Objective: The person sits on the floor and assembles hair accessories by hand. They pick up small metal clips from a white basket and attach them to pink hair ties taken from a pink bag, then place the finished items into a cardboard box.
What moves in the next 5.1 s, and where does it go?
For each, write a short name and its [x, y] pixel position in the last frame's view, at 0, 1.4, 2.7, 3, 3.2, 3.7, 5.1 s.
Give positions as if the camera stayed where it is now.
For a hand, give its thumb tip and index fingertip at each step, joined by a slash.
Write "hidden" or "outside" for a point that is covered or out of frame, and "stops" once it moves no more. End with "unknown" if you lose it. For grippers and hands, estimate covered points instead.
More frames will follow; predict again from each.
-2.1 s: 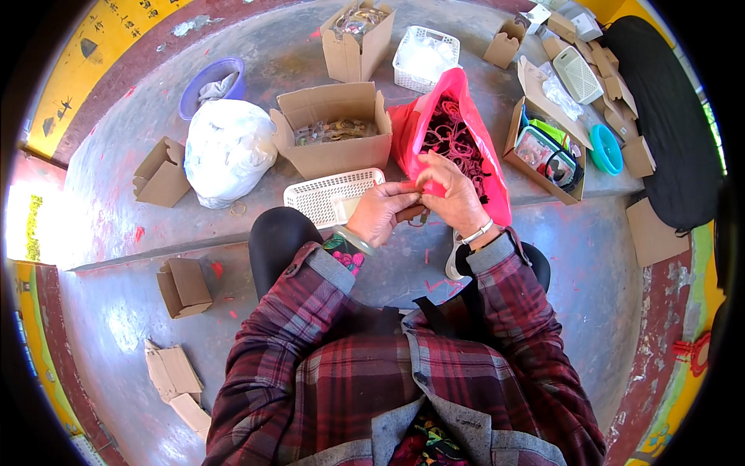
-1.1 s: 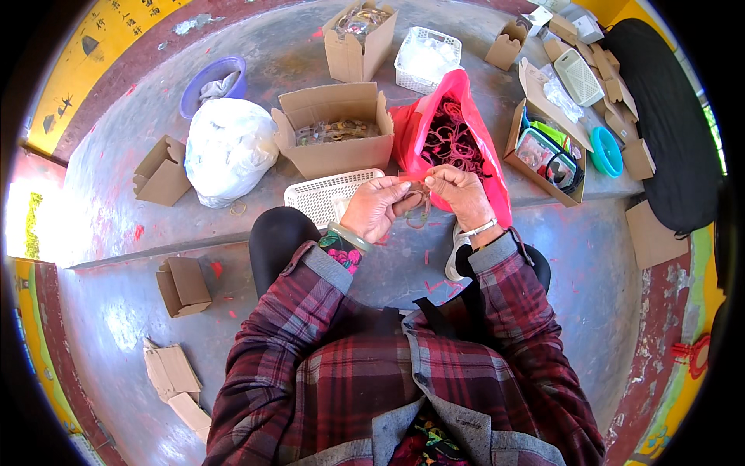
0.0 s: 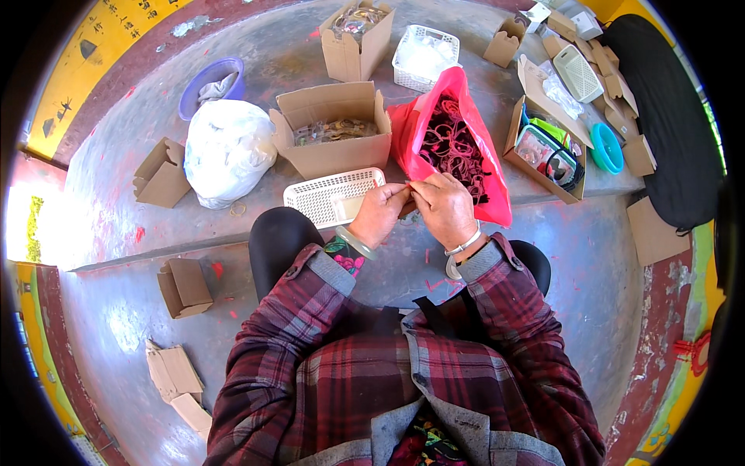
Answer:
left hand: [408, 191]/[419, 192] [408, 203]/[416, 196] [412, 197]/[416, 196] [411, 193]/[421, 192] [404, 189]/[417, 190] [401, 190]/[412, 196] [398, 183]/[410, 180]
right hand: [419, 192]/[417, 184] [419, 199]/[423, 198] [421, 193]/[422, 191] [434, 180]/[433, 180] [462, 176]/[459, 174] [546, 302]/[546, 301] [420, 186]/[417, 183]

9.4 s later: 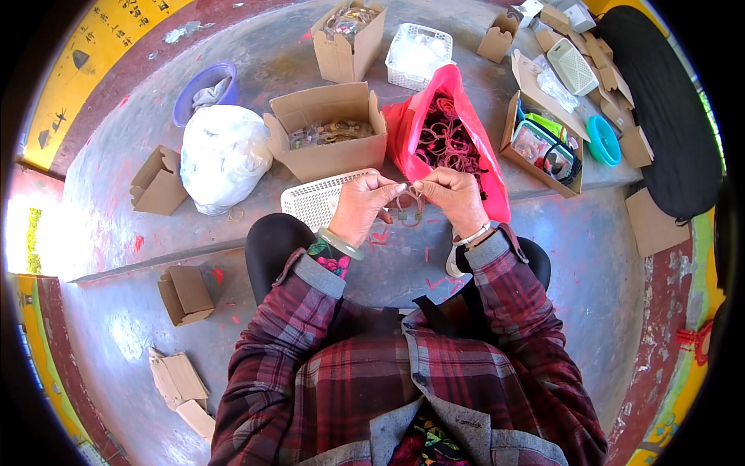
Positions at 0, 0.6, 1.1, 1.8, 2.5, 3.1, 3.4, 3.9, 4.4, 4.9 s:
small clear packet with pink hair tie: [407, 207] [407, 199] [409, 209] [364, 189] [315, 109] [313, 118] [342, 126] hidden hidden hidden
left hand: [398, 185]/[401, 190] [396, 185]/[399, 185] [400, 188]/[404, 196] [353, 176]/[355, 176] [291, 108]/[291, 106] [296, 121]/[296, 119] [326, 134]/[325, 133] [313, 112]/[311, 112] [337, 165]/[328, 168] [350, 218]/[345, 212]
right hand: [419, 184]/[419, 189] [423, 175]/[421, 182] [415, 186]/[414, 195] [428, 179]/[423, 185] [424, 184]/[419, 194] [419, 162]/[415, 173] [426, 156]/[420, 165] [427, 169]/[422, 180] [439, 188]/[433, 201] [428, 197]/[426, 205]

